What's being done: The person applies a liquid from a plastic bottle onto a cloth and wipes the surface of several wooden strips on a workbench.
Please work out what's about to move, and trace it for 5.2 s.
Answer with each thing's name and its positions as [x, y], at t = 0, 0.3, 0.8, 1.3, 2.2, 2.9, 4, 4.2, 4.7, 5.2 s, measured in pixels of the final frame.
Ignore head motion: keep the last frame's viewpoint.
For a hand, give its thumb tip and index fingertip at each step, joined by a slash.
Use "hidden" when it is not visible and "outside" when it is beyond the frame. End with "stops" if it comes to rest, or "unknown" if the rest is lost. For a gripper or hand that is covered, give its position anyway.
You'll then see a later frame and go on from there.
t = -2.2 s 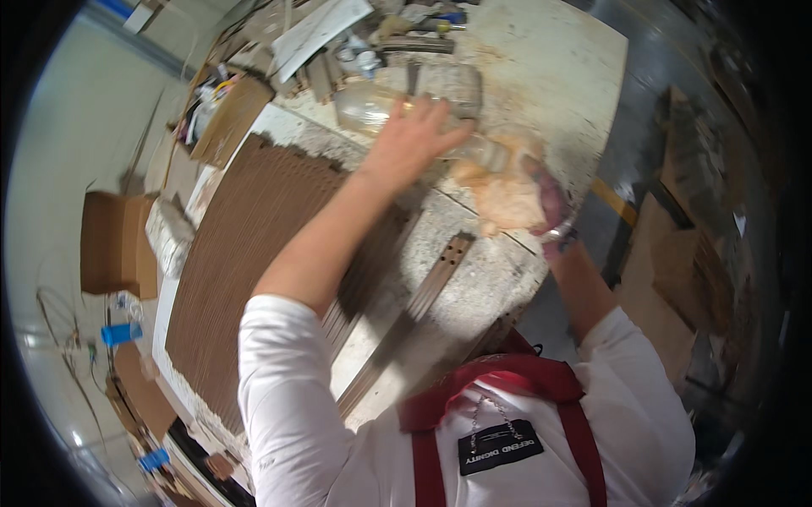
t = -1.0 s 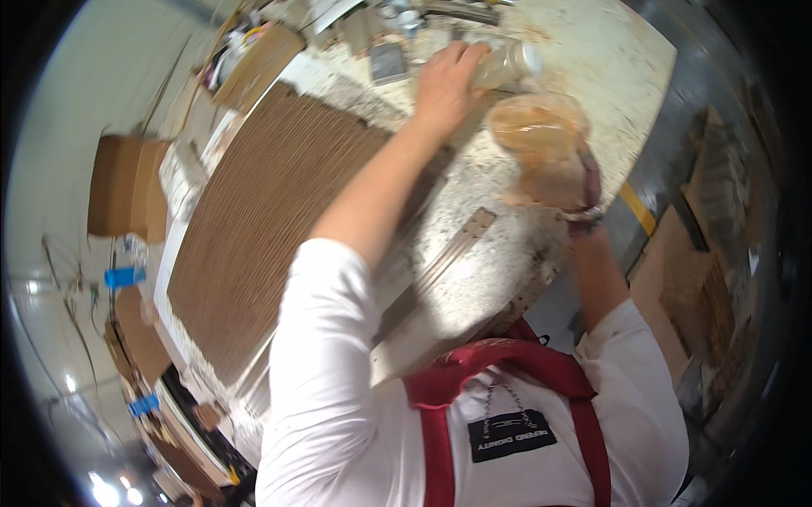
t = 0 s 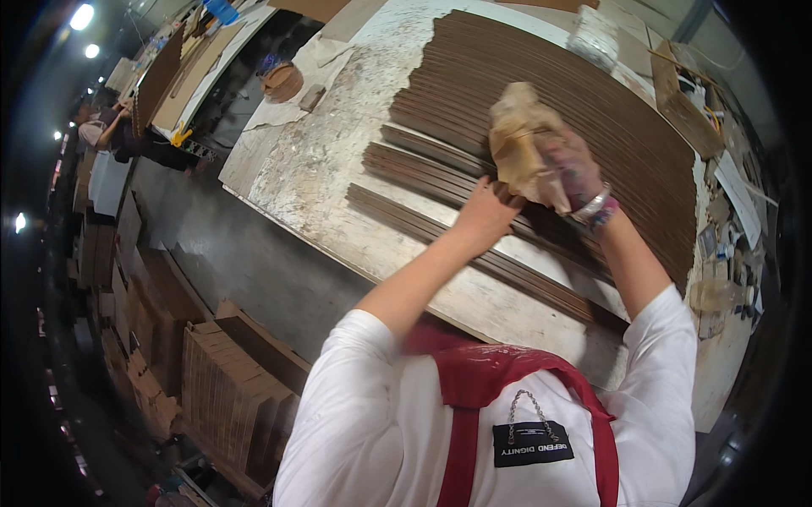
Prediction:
stained beige cloth: [525, 143] [383, 132] [360, 134] [361, 133] [399, 87] [365, 128] [462, 136] [407, 118] [435, 127] [429, 124]
bundle of brown wooden strips: [501, 209] [480, 208] [457, 198] [456, 194] [467, 183] [452, 190] [472, 183] [485, 191] [472, 183] [468, 181]
left hand: [510, 231]/[525, 191] [528, 217]/[535, 196] [538, 203]/[549, 192] [535, 200]/[545, 189] [514, 218]/[533, 198] [517, 222]/[527, 206] [401, 145]/[404, 133] [389, 141]/[392, 134] [398, 146]/[399, 133] [400, 150]/[403, 141]
right hand: [549, 145]/[528, 123] [378, 159]/[364, 149] [355, 149]/[352, 140] [364, 135]/[365, 132] [410, 61]/[407, 50] [359, 133]/[358, 123] [453, 156]/[448, 150] [390, 137]/[388, 131] [427, 146]/[423, 140] [412, 134]/[412, 128]

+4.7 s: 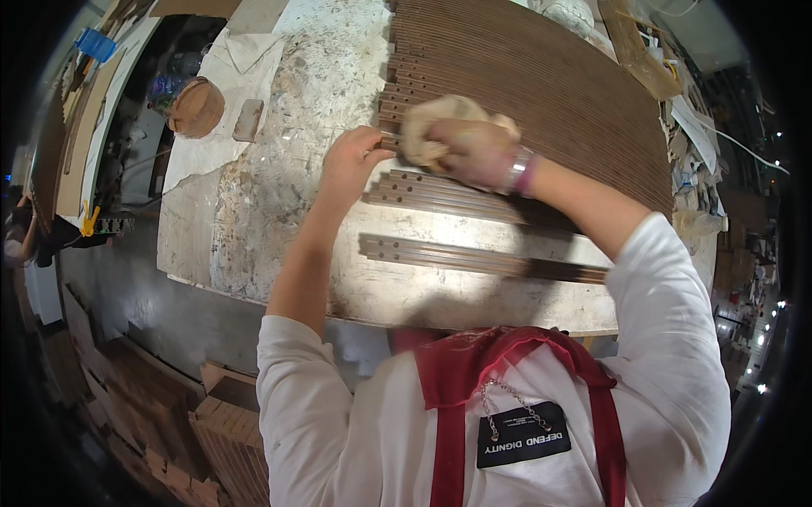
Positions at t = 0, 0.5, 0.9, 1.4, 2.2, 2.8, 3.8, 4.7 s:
stained beige cloth: [447, 129] [436, 126] [480, 135] [546, 163] [415, 116] [423, 119] [450, 130] [544, 138]
bundle of brown wooden strips: [518, 199] [519, 201] [523, 201] [524, 200] [525, 202] [525, 205] [527, 202] [549, 204]
left hand: [387, 155]/[384, 138] [393, 161]/[393, 147] [395, 160]/[394, 149] [385, 154]/[384, 140] [390, 160]/[386, 147] [382, 163]/[383, 155] [393, 165]/[384, 154] [411, 206]/[435, 147]
right hand: [441, 155]/[432, 147] [419, 143]/[411, 132] [457, 155]/[451, 155] [534, 174]/[530, 167] [387, 132]/[382, 130] [391, 141]/[387, 137] [421, 154]/[419, 139] [512, 156]/[509, 143]

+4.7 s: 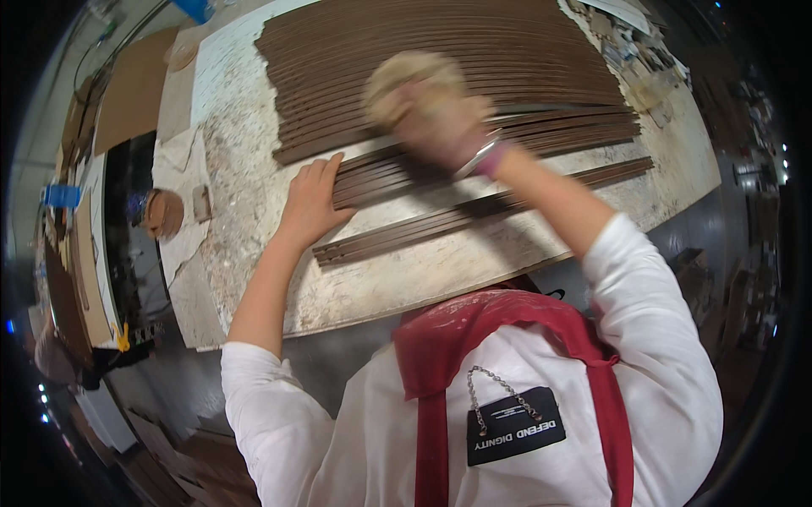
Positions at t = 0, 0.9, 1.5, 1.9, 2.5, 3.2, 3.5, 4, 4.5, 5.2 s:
stained beige cloth: [417, 93] [505, 121] [411, 136] [410, 130] [603, 118] [416, 129] [524, 110] [380, 147] [583, 120] [395, 128]
bundle of brown wooden strips: [469, 144] [473, 148] [467, 148] [467, 148] [487, 143] [489, 142] [485, 146] [487, 139] [476, 156] [480, 154]
left hand: [350, 210]/[341, 154] [361, 207]/[349, 167] [360, 204]/[343, 168] [361, 201]/[344, 166] [352, 207]/[340, 163] [349, 207]/[334, 164] [368, 209]/[348, 153] [374, 199]/[352, 157] [343, 214]/[326, 165] [353, 212]/[339, 154]
right hand: [398, 125]/[390, 116] [491, 140]/[487, 126] [403, 162]/[396, 157] [403, 156]/[398, 148] [574, 109]/[572, 113] [402, 157]/[400, 159] [539, 115]/[532, 101] [368, 172]/[364, 167] [592, 128]/[590, 111] [382, 160]/[379, 161]

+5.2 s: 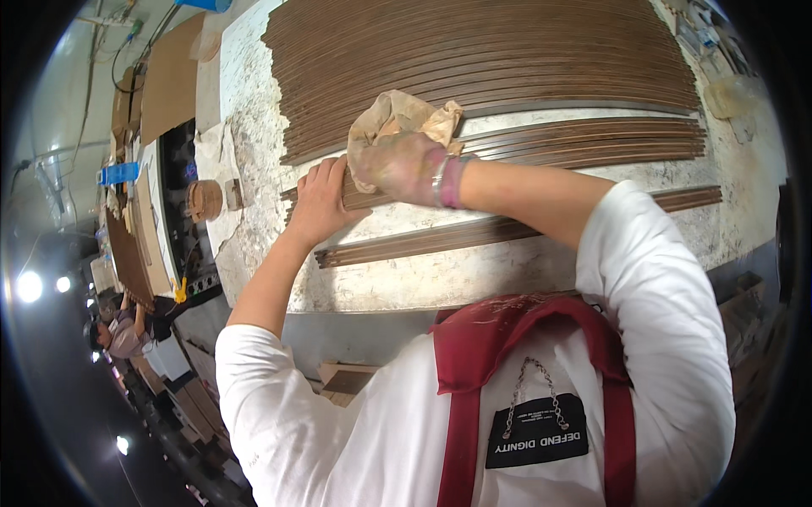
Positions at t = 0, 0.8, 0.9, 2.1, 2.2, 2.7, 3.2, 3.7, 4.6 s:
stained beige cloth: [398, 129] [380, 127] [375, 128] [606, 113] [555, 112] [537, 104] [583, 103] [489, 122] [560, 120]
bundle of brown wooden strips: [507, 152] [479, 147] [479, 147] [469, 154] [466, 154] [463, 153] [471, 149] [456, 153] [523, 140]
left hand: [364, 211]/[346, 154] [375, 198]/[351, 159] [375, 199]/[351, 159] [378, 199]/[351, 156] [378, 200]/[351, 157] [374, 198]/[349, 161] [375, 199]/[349, 160] [369, 200]/[343, 163] [508, 170]/[499, 120]
right hand: [382, 166]/[380, 167] [376, 167]/[365, 167] [371, 168]/[360, 168] [571, 114]/[566, 107] [528, 128]/[512, 115] [536, 133]/[515, 128] [560, 122]/[545, 119] [468, 136]/[463, 138] [565, 120]/[563, 110]

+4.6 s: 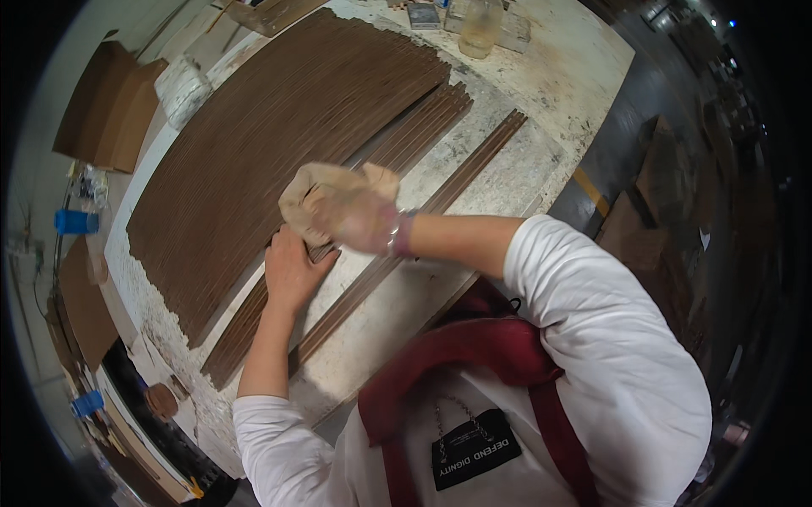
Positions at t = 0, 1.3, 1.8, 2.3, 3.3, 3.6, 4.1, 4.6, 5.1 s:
clear plastic bottle: [481, 27] [481, 27] [481, 27] [481, 27] [481, 27] [481, 27] [481, 27] [469, 16] [516, 70]
stained beige cloth: [332, 196] [409, 124] [469, 80] [519, 112] [435, 147] [543, 110] [533, 84] [546, 103] [550, 103]
bundle of brown wooden strips: [326, 228] [334, 220] [345, 209] [364, 224] [369, 230] [374, 228] [403, 190] stops
left hand: [331, 258]/[300, 227] [329, 260]/[297, 232] [330, 256]/[298, 226] [354, 269]/[321, 232] [381, 282]/[339, 230] [383, 279]/[342, 227] [385, 151]/[376, 128] [480, 42]/[442, 15] [478, 71]/[502, 45]
right hand: [335, 193]/[331, 186] [399, 115]/[394, 120] [457, 84]/[454, 82] [528, 98]/[531, 96] [420, 136]/[416, 140] [539, 90]/[532, 87] [566, 75]/[556, 62] [573, 93]/[546, 86] [576, 92]/[545, 86]

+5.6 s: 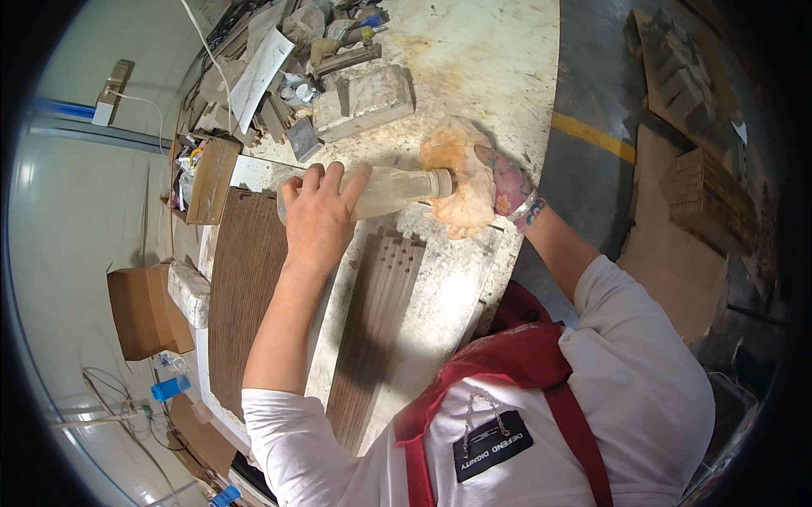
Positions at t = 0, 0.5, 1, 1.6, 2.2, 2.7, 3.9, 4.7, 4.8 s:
clear plastic bottle: [365, 193] [358, 192] [381, 129] [350, 138] stops
stained beige cloth: [459, 175] [460, 172] [484, 132] [480, 160] [428, 270] [394, 291] [303, 254] [324, 207] [315, 242]
bundle of brown wooden strips: [308, 329] [308, 329] [308, 329] [308, 329] [314, 336] [323, 333] [333, 336] [336, 327] [334, 329]
left hand: [340, 203]/[360, 167] [338, 207]/[353, 170] [397, 149]/[360, 119] [339, 287]/[286, 255] [311, 406]/[283, 397] [311, 403]/[278, 390] [326, 406]/[290, 391] stops
right hand: [480, 143]/[443, 149] [478, 142]/[451, 147] [513, 101]/[477, 111] [508, 130]/[472, 142] [448, 249]/[422, 240] [399, 269]/[380, 257] [298, 250]/[299, 247] [312, 216]/[311, 213] [296, 248]/[297, 244]

